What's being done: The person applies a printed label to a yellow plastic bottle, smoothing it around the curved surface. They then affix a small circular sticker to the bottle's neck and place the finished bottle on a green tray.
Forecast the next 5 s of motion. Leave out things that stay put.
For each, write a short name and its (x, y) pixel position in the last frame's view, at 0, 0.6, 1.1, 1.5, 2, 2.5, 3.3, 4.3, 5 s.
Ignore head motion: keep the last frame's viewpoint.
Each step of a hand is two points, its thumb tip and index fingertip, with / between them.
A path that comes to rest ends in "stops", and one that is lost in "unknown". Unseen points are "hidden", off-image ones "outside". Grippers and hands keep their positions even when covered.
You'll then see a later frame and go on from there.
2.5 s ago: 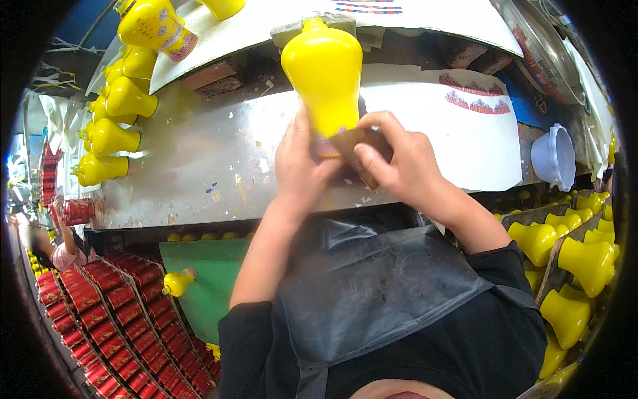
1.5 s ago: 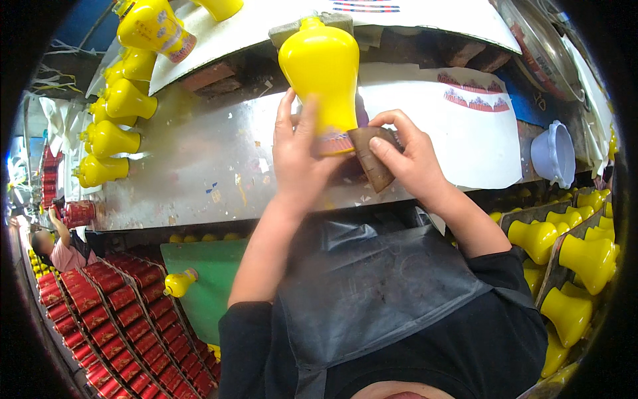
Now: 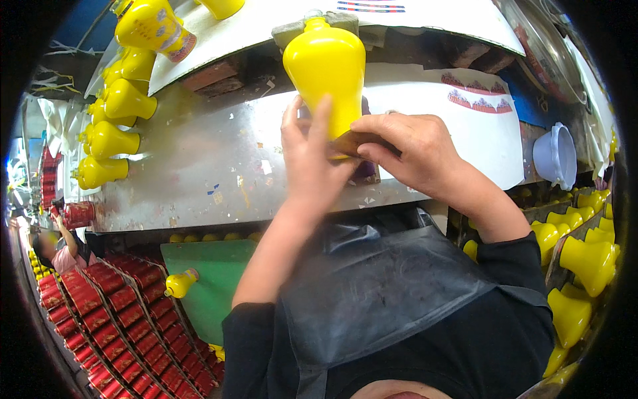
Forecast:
flat brown scraper card: (357, 145) (350, 129) (362, 148) (365, 162) (374, 160) (381, 137) (350, 157) (371, 121) (380, 114)
left hand: (354, 156)/(326, 98) (346, 142)/(301, 93) (352, 150)/(311, 92) (344, 147)/(310, 89) (342, 147)/(314, 91) (336, 147)/(300, 96) (352, 157)/(304, 97) (341, 151)/(289, 96) (331, 146)/(308, 92)
right hand: (370, 146)/(355, 126) (367, 127)/(353, 109) (376, 139)/(369, 115) (372, 148)/(372, 130) (375, 145)/(374, 128) (383, 129)/(376, 110) (365, 160)/(354, 156) (370, 149)/(371, 132) (378, 127)/(382, 102)

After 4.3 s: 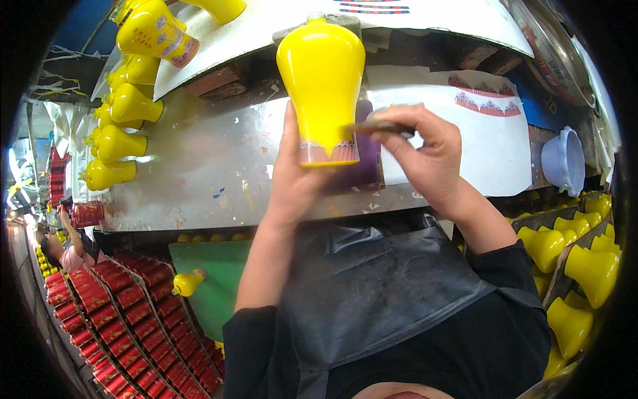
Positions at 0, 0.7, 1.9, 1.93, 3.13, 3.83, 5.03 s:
yellow vase-shaped bottle: (323, 90) (320, 87) (329, 90) (328, 90) (311, 83) (323, 87) (330, 86)
flat brown scraper card: (374, 129) (382, 123) (358, 111) (358, 112) (357, 108) (338, 174) (367, 104)
left hand: (344, 158)/(292, 102) (332, 156)/(311, 98) (358, 150)/(301, 94) (356, 151)/(300, 94) (250, 159)/(310, 100) (347, 156)/(322, 105) (351, 123)/(305, 86)
right hand: (372, 156)/(373, 141) (380, 135)/(383, 110) (364, 111)/(361, 89) (364, 112)/(361, 89) (354, 110)/(366, 84) (357, 174)/(363, 157) (367, 107)/(376, 86)

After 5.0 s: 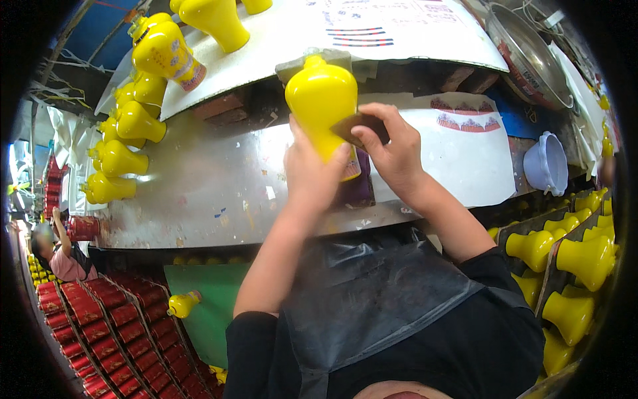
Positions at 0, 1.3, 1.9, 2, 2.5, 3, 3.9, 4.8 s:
flat brown scraper card: (358, 129) (439, 89) (437, 92) (440, 97) (439, 102) (430, 95) (455, 96) (460, 100)
clear decal label with Chinese characters: (411, 16) (411, 16) (415, 19) (417, 20) (423, 24) (427, 25) (431, 38) (415, 55)
left hand: (344, 146)/(302, 113) (322, 153)/(288, 117) (329, 159)/(295, 120) (329, 158)/(295, 120) (326, 153)/(294, 117) (326, 148)/(295, 115) (327, 124)/(288, 97) (329, 126)/(294, 98)
right hand: (358, 131)/(365, 112) (431, 49)/(428, 41) (429, 55)/(421, 46) (434, 59)/(427, 51) (437, 65)/(425, 53) (417, 54)/(423, 55) (435, 58)/(434, 50) (420, 51)/(419, 62)

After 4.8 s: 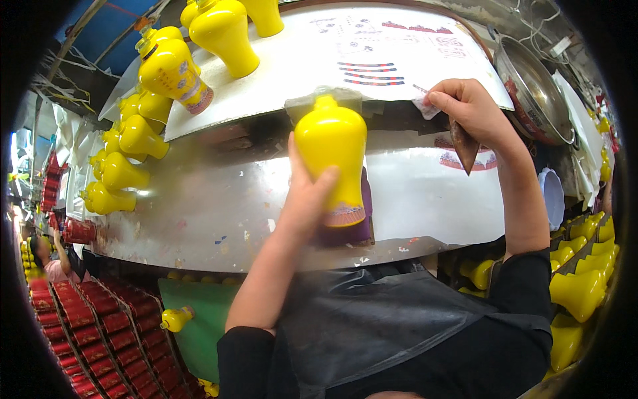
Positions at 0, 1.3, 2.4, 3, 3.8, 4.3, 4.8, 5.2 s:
flat brown scraper card: (465, 145) (384, 221) (389, 217) (377, 206) (367, 201) (382, 222) (374, 223) (376, 225)
clear decal label with Chinese characters: (427, 103) (337, 153) stops
left hand: (335, 167)/(301, 132) (336, 168)/(302, 120) (322, 182)/(292, 143) (327, 175)/(299, 127) (337, 175)/(299, 117) (322, 182)/(292, 144) (330, 184)/(292, 143) (329, 187)/(293, 145)
right hand: (430, 94)/(428, 103) (360, 202)/(343, 176) (359, 181)/(369, 121) (359, 156)/(362, 110) (346, 152)/(340, 106) (355, 172)/(372, 122) (348, 176)/(373, 124) (348, 179)/(372, 126)

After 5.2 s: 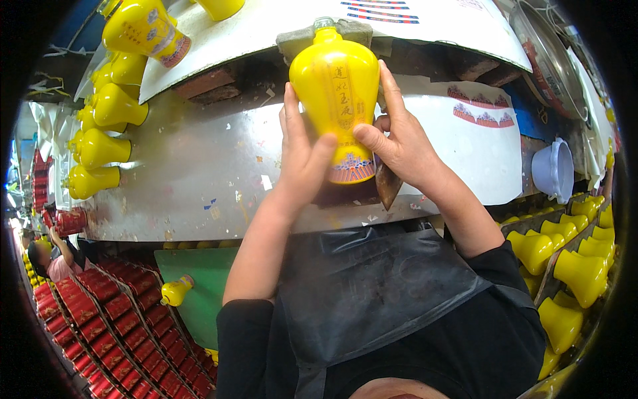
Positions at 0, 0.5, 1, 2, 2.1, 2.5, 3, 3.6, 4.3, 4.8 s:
flat brown scraper card: (388, 180) (395, 148) (383, 146) (390, 140) (391, 141) (398, 157) (397, 178) (390, 182) (405, 152) (407, 129)
left hand: (333, 135)/(287, 89) (303, 72)/(284, 50) (307, 59)/(310, 51) (344, 98)/(318, 58) (348, 101)/(323, 61) (332, 111)/(287, 63) (323, 132)/(288, 94) (332, 135)/(291, 94) (348, 131)/(279, 76) (357, 131)/(287, 67)
right hand: (355, 126)/(382, 67) (356, 87)/(367, 47) (341, 78)/(356, 46) (354, 94)/(340, 57) (354, 95)/(339, 55) (364, 102)/(366, 44) (365, 128)/(377, 67) (359, 131)/(375, 72) (374, 99)/(366, 53) (375, 65)/(361, 44)

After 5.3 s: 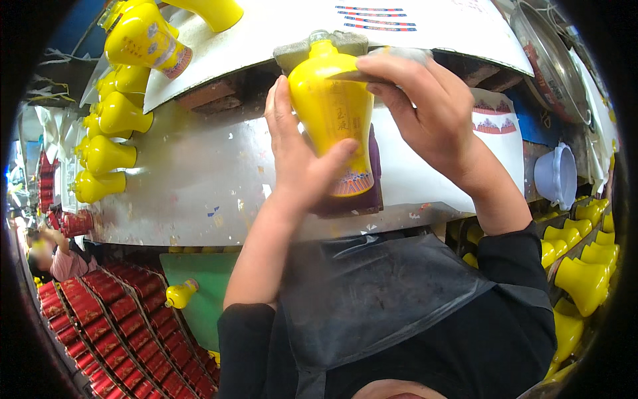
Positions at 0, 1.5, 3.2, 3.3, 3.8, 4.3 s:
flat brown scraper card: (357, 76) (385, 182) (339, 48) (339, 49) (327, 157) (341, 179)
left hand: (347, 140)/(278, 81) (326, 138)/(293, 103) (320, 78)/(309, 57) (320, 79)/(309, 56) (295, 64)/(307, 55) (328, 79)/(314, 61)
right hand: (376, 101)/(362, 83) (355, 141)/(366, 94) (340, 38)/(341, 26) (341, 38)/(341, 26) (351, 163)/(332, 150) (361, 183)/(355, 180)

